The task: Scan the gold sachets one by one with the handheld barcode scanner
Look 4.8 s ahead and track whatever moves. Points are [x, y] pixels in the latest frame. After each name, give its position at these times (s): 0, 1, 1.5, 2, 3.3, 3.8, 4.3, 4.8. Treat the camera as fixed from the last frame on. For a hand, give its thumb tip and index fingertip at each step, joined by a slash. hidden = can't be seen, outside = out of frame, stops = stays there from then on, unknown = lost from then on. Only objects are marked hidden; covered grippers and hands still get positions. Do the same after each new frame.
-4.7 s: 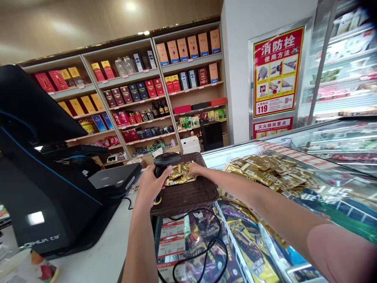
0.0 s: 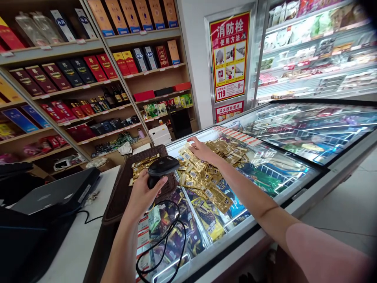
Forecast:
black handheld barcode scanner: [162, 167] [121, 169] [99, 174] [102, 174] [160, 172] [151, 169] [129, 171] [92, 181]
gold sachet: hidden hidden hidden [143, 170] [184, 158] [199, 158] hidden hidden
left hand: [167, 178]/[162, 180] [128, 175]/[123, 182] [107, 180]/[103, 188] [110, 179]/[106, 188] [164, 182]/[161, 181] [156, 180]/[151, 183] [137, 177]/[131, 183] [100, 185]/[97, 194]
right hand: [190, 147]/[187, 143] [195, 155]/[191, 153] [151, 170]/[148, 169] [153, 169]/[147, 168] [183, 153]/[187, 156] [197, 149]/[199, 150] [194, 157]/[195, 153] [142, 178]/[145, 173]

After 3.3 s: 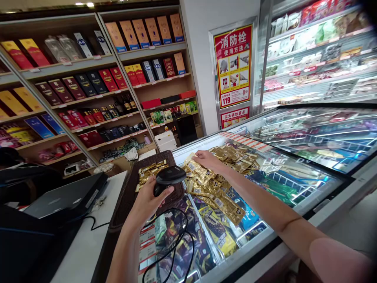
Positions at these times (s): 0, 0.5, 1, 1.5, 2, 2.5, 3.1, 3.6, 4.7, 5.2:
black handheld barcode scanner: [169, 177] [160, 174] [138, 176] [102, 184] [106, 182] [140, 174] [165, 173] [165, 173] [130, 178] [112, 182]
gold sachet: [192, 164] [207, 163] hidden hidden hidden hidden hidden hidden hidden hidden
gold sachet: hidden hidden hidden hidden [144, 182] [185, 172] [191, 164] [201, 152] hidden hidden
left hand: [174, 187]/[170, 187] [165, 185]/[160, 188] [146, 181]/[140, 187] [111, 188]/[107, 198] [113, 187]/[110, 195] [146, 183]/[142, 186] [170, 182]/[166, 186] [169, 182]/[164, 185] [137, 183]/[131, 190] [119, 187]/[115, 196]
right hand: [191, 158]/[196, 161] [205, 155]/[206, 155] [201, 162]/[202, 159] [149, 184]/[151, 178] [145, 187]/[147, 183] [187, 173]/[189, 168] [194, 170]/[197, 162] [204, 156]/[206, 151] [197, 161]/[198, 160] [141, 188]/[142, 183]

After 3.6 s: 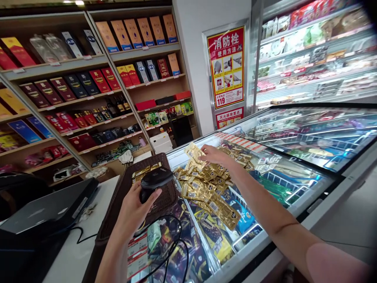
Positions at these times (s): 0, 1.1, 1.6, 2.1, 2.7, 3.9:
black handheld barcode scanner: [156, 179] [119, 186] [98, 192] [102, 190] [149, 183] [158, 181]
gold sachet: hidden hidden hidden [145, 183] [194, 169] [212, 148]
left hand: [160, 190]/[156, 193] [126, 191]/[120, 199] [106, 197]/[102, 207] [110, 195]/[106, 204] [154, 192]/[150, 194] [162, 193]/[156, 195]
right hand: [198, 159]/[201, 154] [191, 164]/[193, 163] [134, 194]/[135, 189] [148, 189]/[146, 180] [186, 157]/[193, 160] [214, 140]/[214, 139]

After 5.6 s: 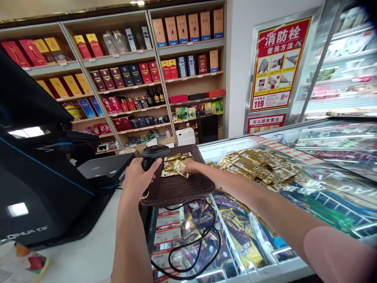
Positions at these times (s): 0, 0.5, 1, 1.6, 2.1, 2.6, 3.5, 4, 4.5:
black handheld barcode scanner: [155, 153] [186, 149] [197, 153] [201, 155] [204, 157] [184, 157] [145, 157] [143, 155] [159, 152]
gold sachet: hidden [220, 152] [223, 151] [226, 150] [227, 152] [232, 148] hidden hidden hidden
left hand: [161, 158]/[153, 168] [192, 160]/[183, 166] [204, 163]/[192, 167] [209, 165]/[198, 169] [210, 167]/[199, 169] unknown

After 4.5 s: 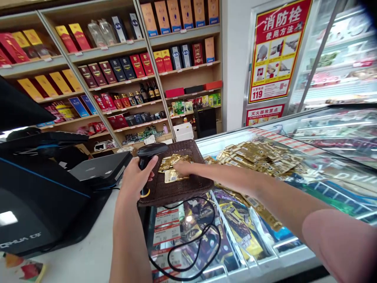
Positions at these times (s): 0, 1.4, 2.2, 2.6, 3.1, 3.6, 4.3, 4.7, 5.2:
black handheld barcode scanner: [151, 151] hidden hidden [196, 153] [174, 154] [153, 154] [181, 149] [205, 153] [214, 158]
gold sachet: [174, 175] [228, 153] [261, 132] hidden hidden hidden hidden hidden hidden
gold sachet: hidden hidden hidden hidden hidden [172, 165] [199, 159] [233, 151] [241, 153]
right hand: [171, 172]/[171, 167] [229, 149]/[226, 145] [264, 129]/[260, 126] [257, 141]/[255, 139] [232, 144]/[230, 142] [178, 172]/[172, 164] [195, 152]/[197, 152] [230, 142]/[231, 144] [236, 143]/[235, 143]

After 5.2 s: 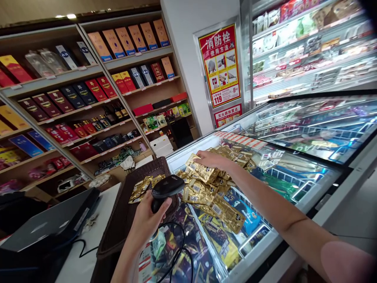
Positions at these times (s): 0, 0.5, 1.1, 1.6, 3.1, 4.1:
black handheld barcode scanner: [167, 187] [170, 189] [160, 186] [155, 186] [106, 198] [156, 186]
gold sachet: [200, 168] [202, 170] [216, 147] hidden hidden hidden
left hand: [171, 199]/[166, 202] [173, 201]/[168, 205] [166, 198]/[160, 202] [160, 195]/[155, 201] [113, 206]/[112, 212] [160, 199]/[155, 201]
right hand: [193, 161]/[195, 160] [196, 163]/[198, 164] [214, 140]/[213, 141] unknown

